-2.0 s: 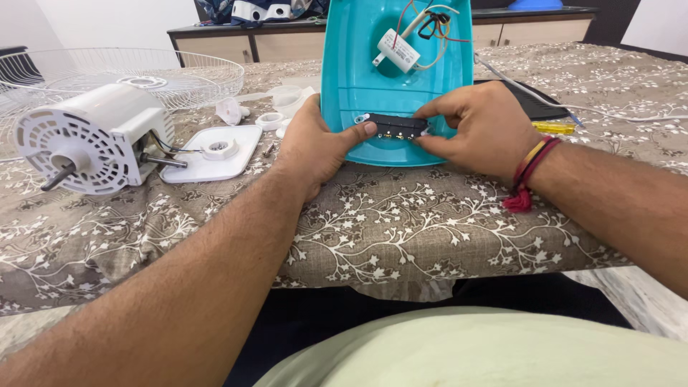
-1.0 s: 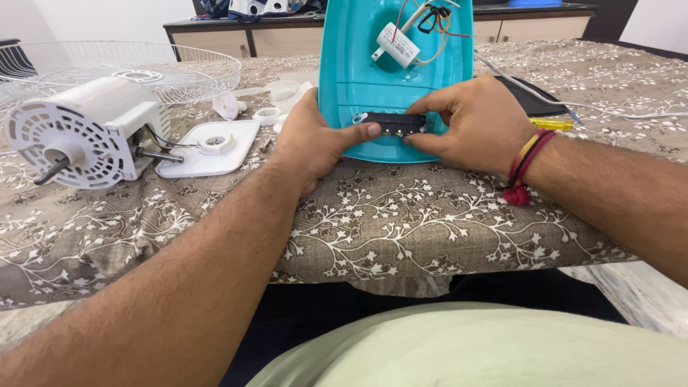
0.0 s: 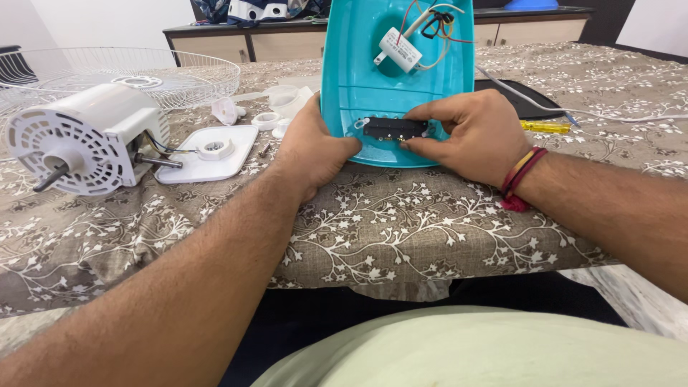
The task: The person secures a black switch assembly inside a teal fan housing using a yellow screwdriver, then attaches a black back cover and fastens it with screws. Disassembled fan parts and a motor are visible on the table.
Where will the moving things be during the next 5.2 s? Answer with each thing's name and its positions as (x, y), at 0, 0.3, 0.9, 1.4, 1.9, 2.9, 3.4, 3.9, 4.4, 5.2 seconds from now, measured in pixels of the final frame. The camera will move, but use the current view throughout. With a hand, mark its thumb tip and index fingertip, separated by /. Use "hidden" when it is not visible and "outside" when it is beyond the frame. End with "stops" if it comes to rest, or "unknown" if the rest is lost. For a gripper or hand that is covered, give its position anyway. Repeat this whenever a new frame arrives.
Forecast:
left hand: (357, 149)/(346, 104) (358, 139)/(345, 103) (358, 123)/(348, 103) (359, 119)/(352, 100) stops
right hand: (409, 145)/(408, 117) (407, 142)/(414, 115) (406, 145)/(407, 115) (410, 149)/(412, 108) (417, 145)/(427, 120) (416, 144)/(423, 122) (414, 142)/(421, 117) (437, 139)/(429, 117) (430, 136)/(430, 117) (431, 131)/(413, 111)

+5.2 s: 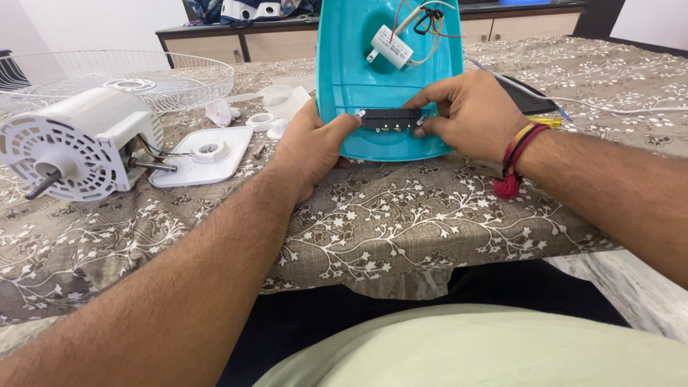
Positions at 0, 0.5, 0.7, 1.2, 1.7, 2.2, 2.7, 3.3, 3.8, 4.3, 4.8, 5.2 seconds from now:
left hand: (358, 119)/(350, 109) (359, 120)/(352, 108) (370, 123)/(355, 108) (369, 121)/(360, 119) (371, 121)/(361, 123) (371, 121)/(360, 121) (372, 120)/(362, 119) (372, 121)/(360, 120) (373, 121)/(360, 116) stops
right hand: (426, 129)/(408, 109) (427, 127)/(407, 109) (427, 127)/(408, 108) (447, 131)/(427, 83) (407, 93)/(397, 96) (395, 99)/(406, 102) (401, 117)/(396, 127) (403, 144)/(409, 146) (403, 150)/(397, 153) (405, 100)/(397, 100) (378, 106)/(378, 105) (378, 104)/(378, 103)

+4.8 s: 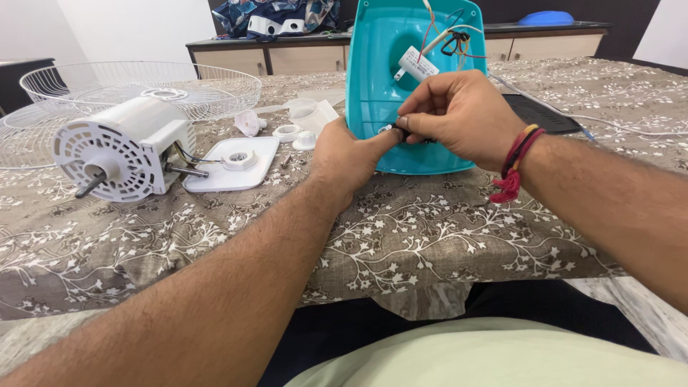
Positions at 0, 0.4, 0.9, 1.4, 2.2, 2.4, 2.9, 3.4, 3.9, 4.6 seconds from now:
small metal screw: (396, 120) (395, 120) (394, 120) (387, 126) (381, 129) hidden hidden hidden hidden hidden
right hand: (403, 121)/(403, 120) (404, 119)/(403, 118) (404, 118)/(399, 115) (399, 125)/(391, 124) (399, 125)/(392, 122) (389, 130)/(393, 129) (395, 132)/(396, 131) (388, 131)/(389, 129) (388, 131)/(384, 126) (390, 133)/(389, 124)

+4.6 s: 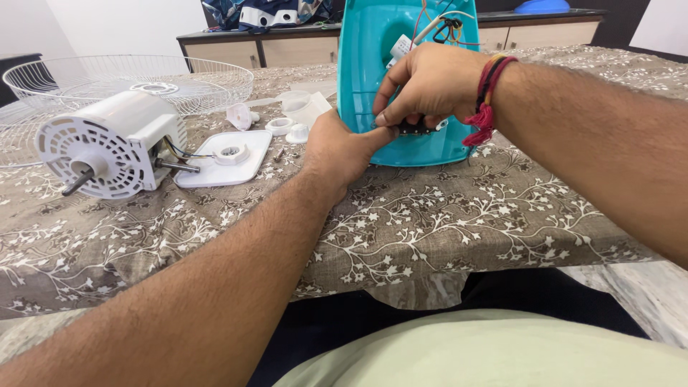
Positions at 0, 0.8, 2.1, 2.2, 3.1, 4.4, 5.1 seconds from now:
yellow screwdriver: hidden (535, 129) (437, 99) (435, 98) (430, 99) (389, 111) (394, 86)
right hand: (382, 126)/(382, 117) (540, 141)/(544, 128) (424, 113)/(425, 97) (426, 112)/(425, 96) (420, 114)/(420, 98) (391, 95)/(401, 86) (384, 104)/(391, 69)

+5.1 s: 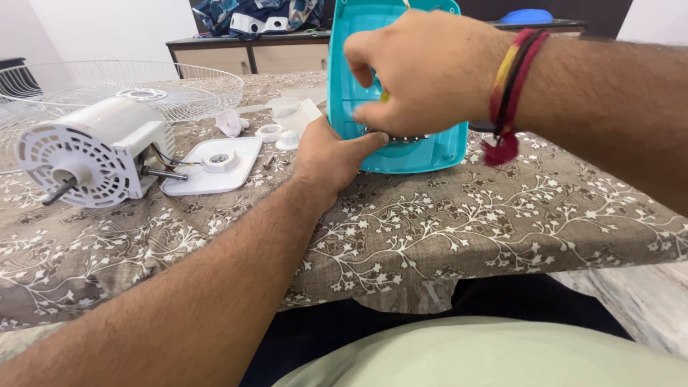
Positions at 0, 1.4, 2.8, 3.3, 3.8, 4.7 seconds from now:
yellow screwdriver: (385, 96) (384, 87) (386, 107) (378, 117) (378, 116) (391, 99)
right hand: (375, 113)/(382, 79) (385, 101)/(391, 98) (371, 87)/(388, 78) (375, 107)/(397, 99) (374, 96)/(389, 100) (403, 110)/(400, 103)

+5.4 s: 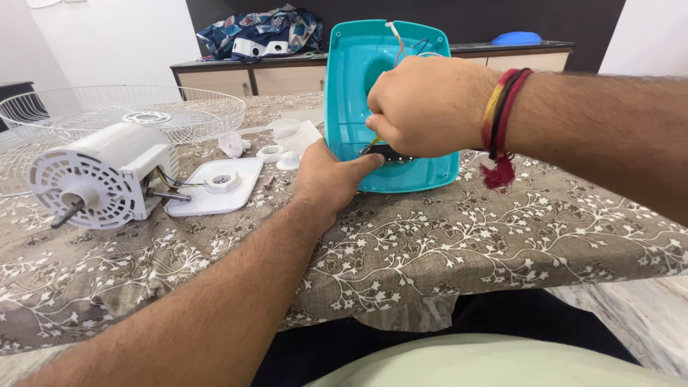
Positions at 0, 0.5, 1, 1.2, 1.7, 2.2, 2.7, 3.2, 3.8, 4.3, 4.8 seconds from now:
teal fan base housing: (391, 105) (392, 105) (392, 107) (391, 106) (390, 107) (391, 108) (391, 109) (394, 109) (395, 108) (410, 110) (413, 106)
black switch assembly: (390, 154) (387, 155) (372, 153) (384, 155) (370, 152) (375, 155) (393, 155) (393, 157) (394, 157) (410, 154) (410, 154)
yellow screwdriver: (376, 140) (376, 141) (377, 140) (378, 139) (385, 136) (392, 132) (398, 129) (427, 147) (429, 151) (471, 123) (470, 121)
left hand: (380, 163)/(369, 149) (379, 164)/(367, 152) (383, 162)/(366, 157) (381, 164)/(369, 153) (382, 165)/(368, 155) (381, 164)/(369, 156) (378, 167)/(357, 156) (332, 122)/(351, 135) (335, 126)/(351, 139) (347, 130)/(360, 135) (354, 138)/(344, 136)
right hand: (374, 126)/(398, 127) (392, 141)/(409, 139) (399, 144)/(415, 143) (391, 143)/(397, 138) (412, 149)/(417, 134) (402, 154)/(415, 140) (405, 123)/(416, 141) (415, 172)/(412, 145) (411, 171)/(412, 141) (460, 130)/(468, 119) (457, 130)/(449, 122)

